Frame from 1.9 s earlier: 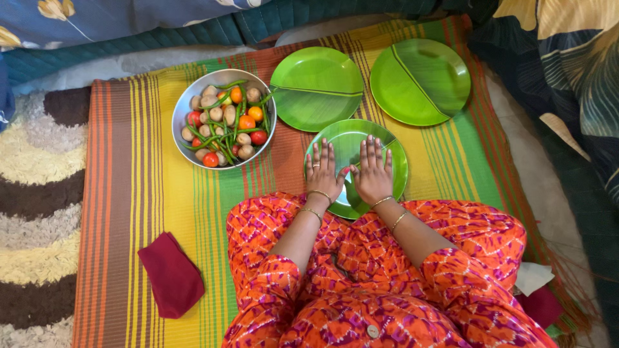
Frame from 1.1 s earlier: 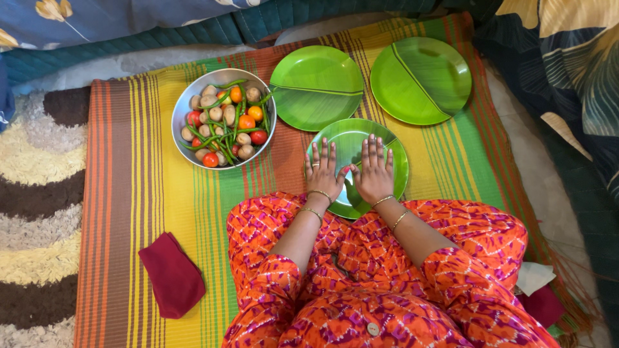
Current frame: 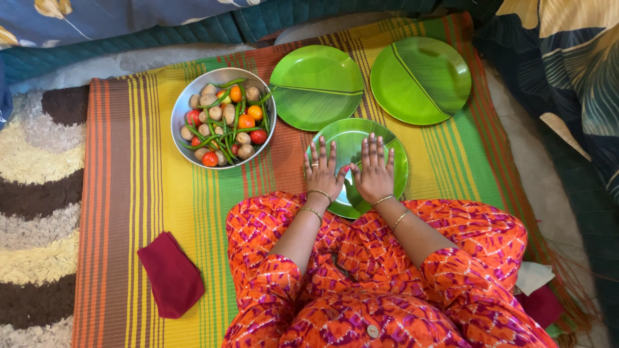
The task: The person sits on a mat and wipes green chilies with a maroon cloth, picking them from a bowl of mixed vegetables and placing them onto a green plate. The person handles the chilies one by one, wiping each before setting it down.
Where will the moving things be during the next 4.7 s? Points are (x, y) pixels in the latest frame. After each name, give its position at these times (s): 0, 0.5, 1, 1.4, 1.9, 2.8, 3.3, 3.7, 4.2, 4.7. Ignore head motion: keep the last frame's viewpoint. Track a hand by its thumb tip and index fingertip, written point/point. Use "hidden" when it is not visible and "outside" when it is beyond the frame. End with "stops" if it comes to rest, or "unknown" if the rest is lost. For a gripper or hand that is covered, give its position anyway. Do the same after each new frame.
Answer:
maroon cloth: (171, 275) (171, 275) (171, 275) (171, 275) (175, 266) (316, 174) (325, 182) (310, 186) (347, 189) (362, 177)
left hand: (348, 166)/(332, 142) (345, 177)/(328, 152) (288, 273)/(290, 269) (251, 192)/(251, 186) (180, 253)/(148, 270) (282, 164)/(297, 142) (300, 162)/(310, 148) (287, 167)/(294, 154) (344, 170)/(366, 170) (353, 176)/(356, 168)
right hand: (352, 164)/(367, 139) (394, 143)/(411, 116) (443, 292)/(448, 268) (512, 200)/(530, 213) (368, 187)/(375, 177) (368, 161)/(360, 155) (343, 188)/(340, 182) (340, 212)/(334, 210) (361, 172)/(358, 167) (380, 150)/(379, 146)

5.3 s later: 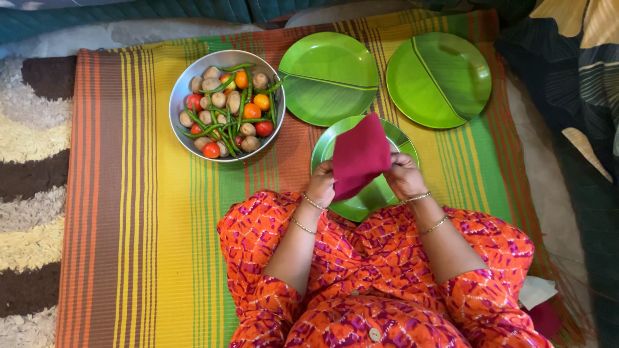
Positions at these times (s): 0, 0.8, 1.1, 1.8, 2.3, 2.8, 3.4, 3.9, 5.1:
maroon cloth: (361, 157) (356, 191) (356, 169) (348, 167) (357, 157) (360, 172) (365, 152) (361, 164) (432, 183)
left hand: (344, 171)/(341, 170) (340, 164)/(338, 159) (347, 170)/(348, 148) (327, 154)/(341, 151) (352, 165)/(350, 156) (349, 169)/(349, 163) (355, 160)/(351, 153) (352, 167)/(345, 150) (410, 293)/(420, 221)
right hand: (384, 164)/(385, 159) (372, 175)/(375, 183) (379, 165)/(379, 172) (363, 167)/(359, 161) (371, 158)/(368, 152) (373, 163)/(372, 155) (386, 157)/(381, 148) (366, 167)/(365, 141) (419, 156)/(421, 141)

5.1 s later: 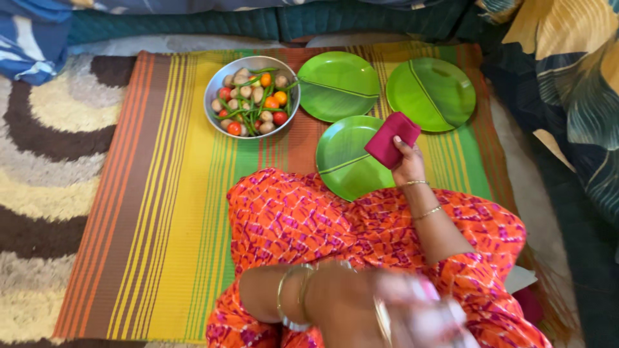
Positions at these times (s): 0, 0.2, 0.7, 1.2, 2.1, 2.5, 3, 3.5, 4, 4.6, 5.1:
maroon cloth: (393, 139) (393, 144) (384, 149) (345, 169) (345, 158) (345, 161) (348, 159) (355, 160) (352, 160) (361, 157) (369, 152)
long green chili: hidden hidden hidden hidden hidden hidden (234, 130) (330, 148) (354, 141) (364, 146) (368, 145)
left hand: (350, 178)/(367, 140) (359, 179)/(349, 129) (382, 169)/(371, 152) (333, 175)/(331, 159) (247, 130)/(236, 136) (243, 132)/(239, 138) (239, 130)/(235, 133) (333, 152)/(331, 150) (345, 164)/(342, 159) stops
right hand: (396, 139)/(399, 129) (395, 144)/(399, 132) (384, 151)/(388, 138) (351, 175)/(359, 118) (342, 161)/(345, 154) (340, 163)/(343, 157) (343, 160)/(347, 156) (351, 159)/(352, 154) (347, 158)/(347, 155) (354, 154)/(357, 151) (365, 146)/(368, 143)

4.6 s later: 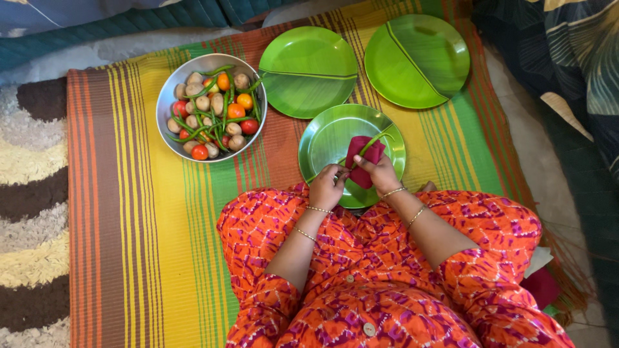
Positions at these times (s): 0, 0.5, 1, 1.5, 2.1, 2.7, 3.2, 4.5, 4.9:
maroon cloth: (365, 159) (373, 153) (383, 144) (376, 148) (397, 137) (353, 166) (371, 153) (360, 161) (373, 151)
long green chili: (367, 148) (372, 146) (370, 149) (366, 153) (357, 154) stops
left hand: (348, 173)/(345, 171) (348, 174)/(345, 172) (353, 177)/(351, 174) (353, 180)/(360, 180) (349, 177)/(351, 173) (344, 176)/(342, 172) (343, 173)/(338, 170) (344, 174)/(350, 178) (343, 170)/(350, 178)
right hand: (357, 158)/(359, 152) (369, 148)/(371, 141) (380, 138)/(382, 134) (373, 142)/(374, 138) (398, 128)/(399, 125) (344, 168)/(345, 161) (361, 149)/(366, 140) (350, 162)/(352, 162) (364, 146)/(366, 139)

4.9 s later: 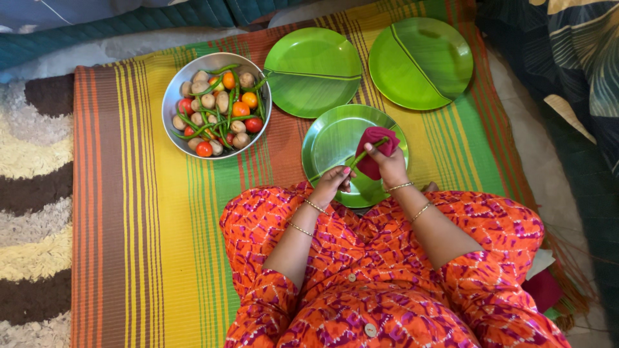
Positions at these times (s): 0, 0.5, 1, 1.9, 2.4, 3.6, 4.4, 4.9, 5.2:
maroon cloth: (376, 151) (388, 145) (391, 143) (364, 158) (373, 155) (515, 103) (508, 96) (449, 109) (378, 147)
long green chili: (363, 156) (363, 151) (362, 149) (354, 151) (369, 154) (528, 99) (517, 93) (447, 107) (375, 149)
left hand: (346, 169)/(353, 178) (343, 169)/(347, 175) (344, 167)/(345, 165) (341, 167)/(343, 164) (345, 171)/(347, 167) (412, 132)/(419, 102) (425, 118)/(403, 105) (373, 147)/(365, 132) (352, 174)/(340, 158)
right hand: (368, 146)/(370, 139) (380, 138)/(383, 132) (386, 135)/(388, 132) (363, 150)/(363, 147) (365, 148)/(366, 142) (540, 89)/(536, 81) (526, 81)/(524, 74) (454, 97)/(461, 88) (371, 141)/(373, 132)

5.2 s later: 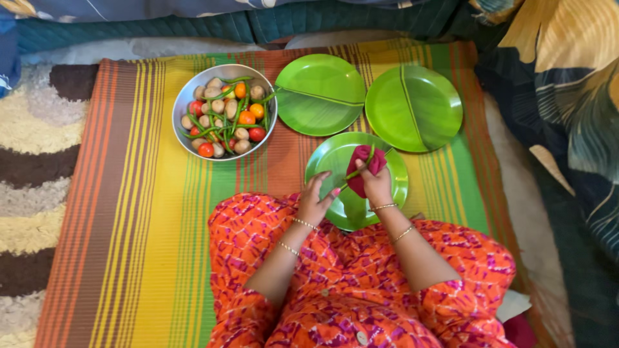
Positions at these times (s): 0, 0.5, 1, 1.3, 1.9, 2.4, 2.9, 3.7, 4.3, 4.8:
maroon cloth: (366, 168) (359, 175) (382, 164) (365, 170) (343, 187) (369, 170) (357, 174) (352, 180) (367, 171) (385, 165)
long green chili: (362, 169) (354, 178) (341, 175) (317, 157) (345, 181) (353, 181) (326, 156) (350, 173) (351, 175) (331, 161)
left hand: (337, 190)/(328, 173) (340, 195)/(342, 192) (323, 189)/(324, 185) (315, 174)/(318, 172) (334, 195)/(335, 189) (338, 197)/(338, 196) (324, 181)/(325, 172) (333, 191)/(335, 186) (329, 185)/(328, 182) (322, 182)/(321, 175)
right hand: (359, 161)/(362, 154) (352, 169)/(356, 167) (378, 156)/(382, 152) (366, 158)/(368, 156) (333, 189)/(335, 183) (361, 168)/(369, 165) (351, 169)/(357, 161) (343, 177)/(346, 169) (362, 163)/(367, 156) (384, 152)/(386, 150)

